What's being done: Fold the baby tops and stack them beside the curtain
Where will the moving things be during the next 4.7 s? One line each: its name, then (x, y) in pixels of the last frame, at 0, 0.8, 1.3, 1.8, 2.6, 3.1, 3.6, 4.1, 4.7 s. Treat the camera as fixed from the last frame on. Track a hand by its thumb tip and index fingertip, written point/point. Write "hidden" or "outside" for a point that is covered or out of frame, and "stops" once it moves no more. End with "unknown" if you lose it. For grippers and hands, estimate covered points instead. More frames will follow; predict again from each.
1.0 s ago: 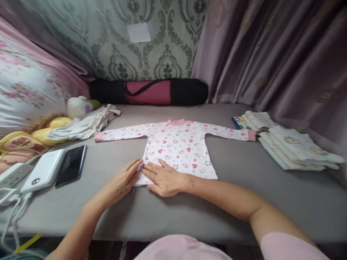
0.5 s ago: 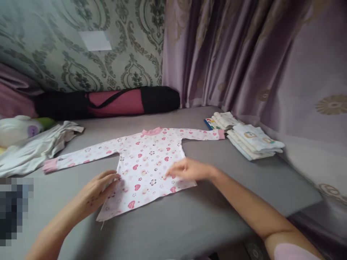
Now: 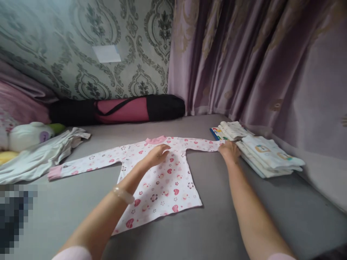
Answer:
white baby top with pink hearts: (162, 176) (157, 173) (161, 173) (159, 175) (154, 177) (156, 177) stops
left hand: (167, 152)/(171, 150) (179, 147)/(180, 142) (187, 149)/(181, 139) (181, 148)/(182, 141) (131, 141)/(137, 145) (133, 147)/(130, 140) (144, 149)/(144, 143) (147, 150)/(144, 144) (147, 149)/(144, 143)
right hand: (222, 145)/(225, 144) (226, 130)/(227, 125) (207, 116)/(212, 112) (174, 117)/(179, 116) unknown

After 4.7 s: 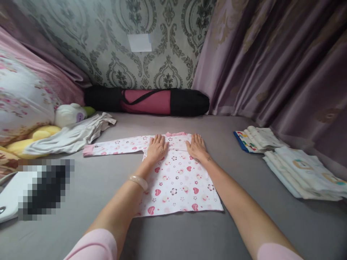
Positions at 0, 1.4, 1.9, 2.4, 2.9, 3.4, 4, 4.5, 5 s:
white baby top with pink hearts: (177, 172) (172, 170) (168, 170) (166, 173) (178, 172) (176, 172) stops
left hand: (167, 143)/(164, 137) (98, 149)/(90, 148) (91, 115)/(88, 113) (135, 105)/(131, 106) (183, 127)/(180, 129) (150, 141)/(153, 133) (146, 138)/(148, 130) (159, 137)/(161, 136) (162, 143)/(159, 137)
right hand: (187, 142)/(194, 135) (145, 146)/(150, 139) (143, 147)/(148, 137) (157, 141)/(154, 135) (187, 137)/(183, 136) (189, 140)/(190, 138) (200, 140)/(203, 136) (157, 152)/(154, 139) (174, 148)/(177, 139)

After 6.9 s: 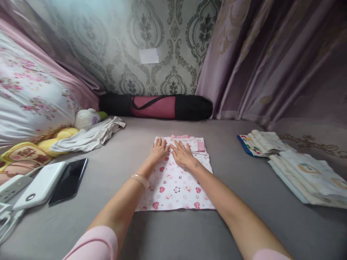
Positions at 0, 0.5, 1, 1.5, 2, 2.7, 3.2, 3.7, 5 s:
white baby top with pink hearts: (178, 172) (178, 172) (178, 172) (177, 171) (177, 171) (179, 153) (179, 150) stops
left hand: (168, 146)/(165, 141) (168, 170)/(168, 157) (149, 209)/(156, 190) (132, 211)/(142, 205) (132, 202)/(139, 198) (148, 142)/(148, 141) (154, 136)/(154, 135) (154, 136)/(154, 139) (148, 155)/(147, 153)
right hand: (173, 151)/(170, 144) (185, 175)/(182, 163) (209, 208)/(199, 191) (223, 211)/(214, 205) (226, 203)/(217, 200) (212, 146)/(211, 145) (206, 139)/(205, 137) (205, 141)/(204, 142) (208, 160)/(210, 164)

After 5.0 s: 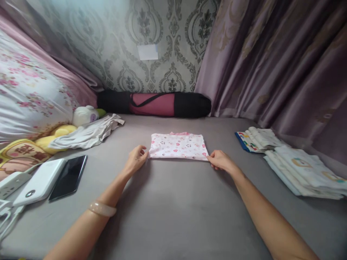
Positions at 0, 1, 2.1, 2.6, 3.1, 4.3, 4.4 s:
left hand: (148, 152)/(147, 150) (155, 154)/(157, 147) (149, 155)/(152, 147) (146, 153)/(147, 144) (162, 147)/(165, 142) (180, 143)/(179, 137) (181, 144)/(179, 137)
right hand: (207, 156)/(209, 160) (176, 144)/(177, 136) (153, 141)/(155, 135) (148, 145)/(148, 139) (167, 147)/(168, 140) (199, 141)/(198, 142) (198, 141)/(197, 141)

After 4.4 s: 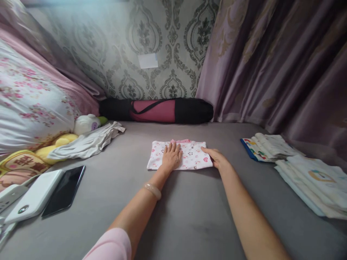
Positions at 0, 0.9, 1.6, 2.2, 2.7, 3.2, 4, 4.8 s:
white baby top with pink hearts: (181, 155) (166, 153) (163, 152) stops
left hand: (182, 152)/(180, 145) (171, 159)/(171, 149) (149, 152)/(152, 159) (149, 158)/(149, 152) (148, 158)/(148, 149) (148, 157)/(150, 150) (143, 154)/(146, 152) (156, 150)/(149, 155)
right hand: (200, 150)/(199, 150) (167, 143)/(171, 136) (152, 150)/(152, 151) (162, 147)/(160, 141) (155, 147)/(154, 141) (152, 146)/(152, 141) (148, 171)/(147, 160) (151, 190)/(148, 182)

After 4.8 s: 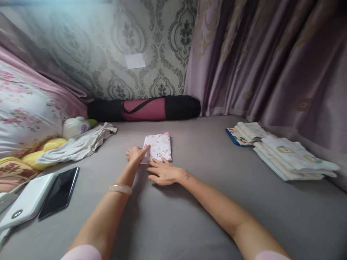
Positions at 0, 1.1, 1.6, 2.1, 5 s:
white baby top with pink hearts: (158, 147) (157, 149) (160, 143) (187, 145) (303, 150)
left hand: (150, 146)/(144, 151) (153, 145)/(148, 146) (161, 137)/(156, 137) (199, 141)/(191, 129) (188, 149)/(184, 144)
right hand: (148, 179)/(145, 173) (172, 152)/(168, 155) (176, 144)/(171, 143) (197, 124)/(187, 134) (306, 140)/(304, 134)

